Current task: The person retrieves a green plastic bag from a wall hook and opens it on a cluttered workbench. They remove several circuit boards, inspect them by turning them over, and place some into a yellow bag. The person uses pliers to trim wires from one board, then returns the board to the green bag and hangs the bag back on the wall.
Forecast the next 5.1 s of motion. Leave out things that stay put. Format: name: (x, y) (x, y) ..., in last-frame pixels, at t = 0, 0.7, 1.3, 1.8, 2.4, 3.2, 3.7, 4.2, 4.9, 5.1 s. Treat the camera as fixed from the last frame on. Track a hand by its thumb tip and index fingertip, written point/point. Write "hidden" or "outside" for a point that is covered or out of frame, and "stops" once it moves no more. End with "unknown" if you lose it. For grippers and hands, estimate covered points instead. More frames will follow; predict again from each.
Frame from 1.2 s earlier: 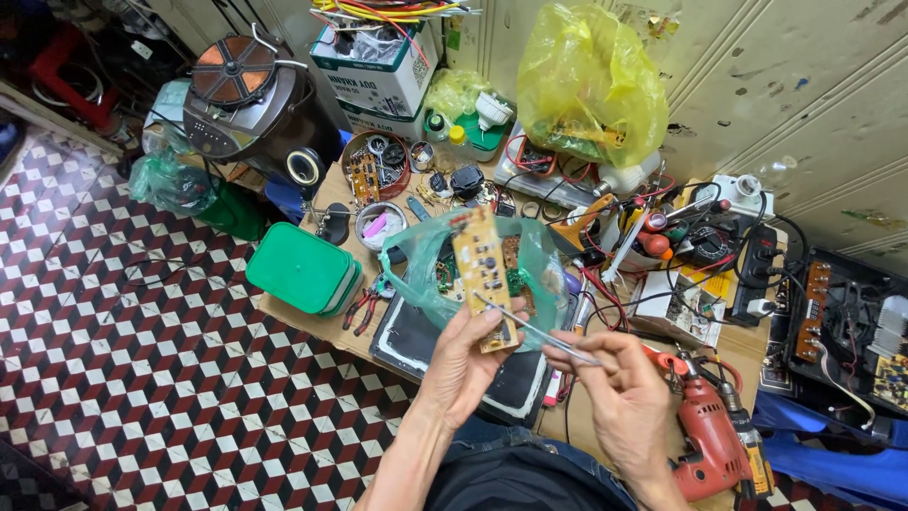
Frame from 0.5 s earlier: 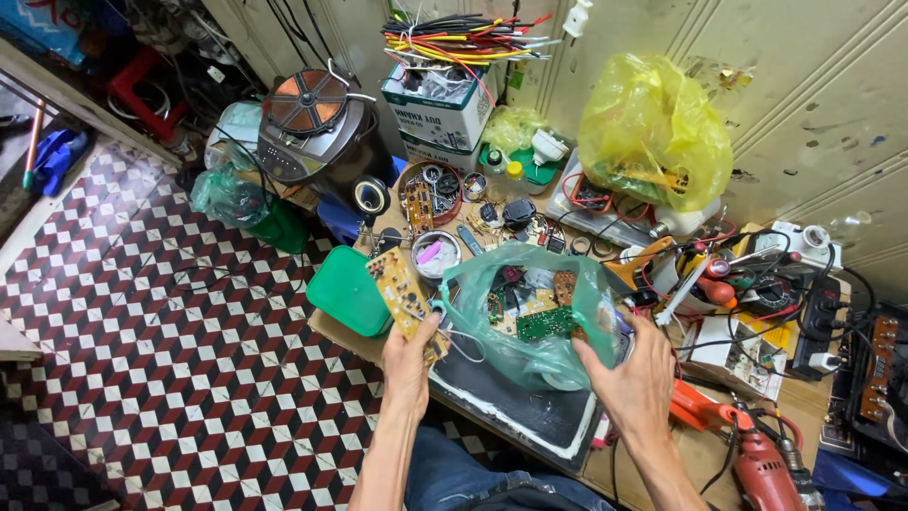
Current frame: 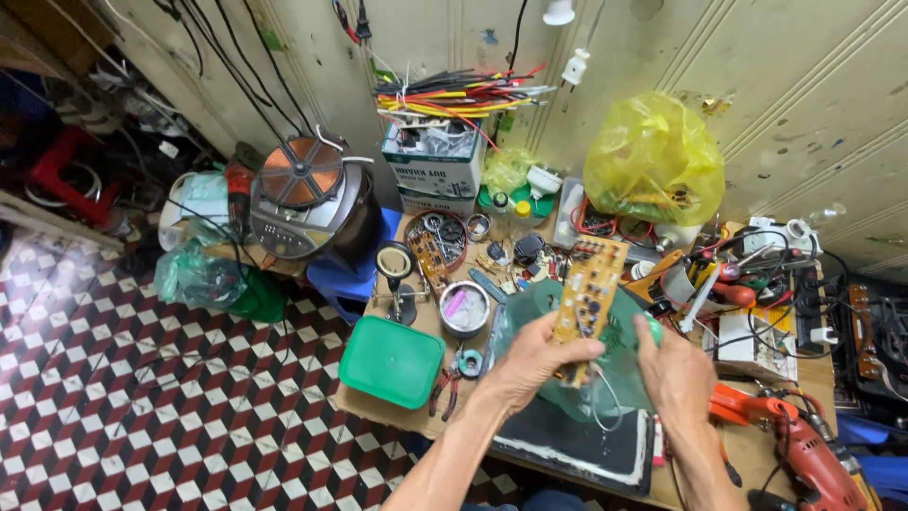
long tan circuit board: (587, 305) (530, 179) (218, 123) (32, 6) outside outside outside outside outside outside
translucent green plastic bag of circuit boards: (567, 348) (600, 286) outside outside outside outside outside outside outside outside
looped metal wire tool: (603, 386) (580, 284) (240, 151) (104, 42) outside outside outside outside outside outside
left hand: (599, 350)/(599, 329) (546, 228)/(560, 205) (244, 143)/(252, 115) (63, 15)/(80, 14) outside outside outside outside outside outside
right hand: (639, 324)/(644, 347) (643, 197)/(649, 208) outside outside outside outside outside outside outside outside

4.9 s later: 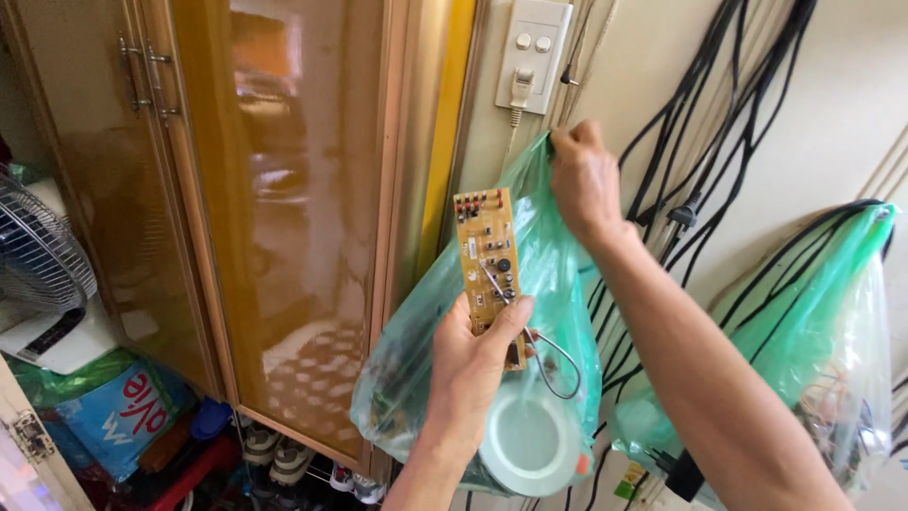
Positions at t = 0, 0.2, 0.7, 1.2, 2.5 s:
long tan circuit board: (491, 277) (476, 295) (451, 335) outside outside
looped metal wire tool: (531, 334) (516, 342) (499, 383) outside hidden
left hand: (526, 302)/(519, 290) (509, 313)/(500, 306) (494, 366)/(487, 357) outside outside
right hand: (559, 154)/(554, 142) (546, 209)/(538, 175) (601, 385)/(600, 350) outside unknown

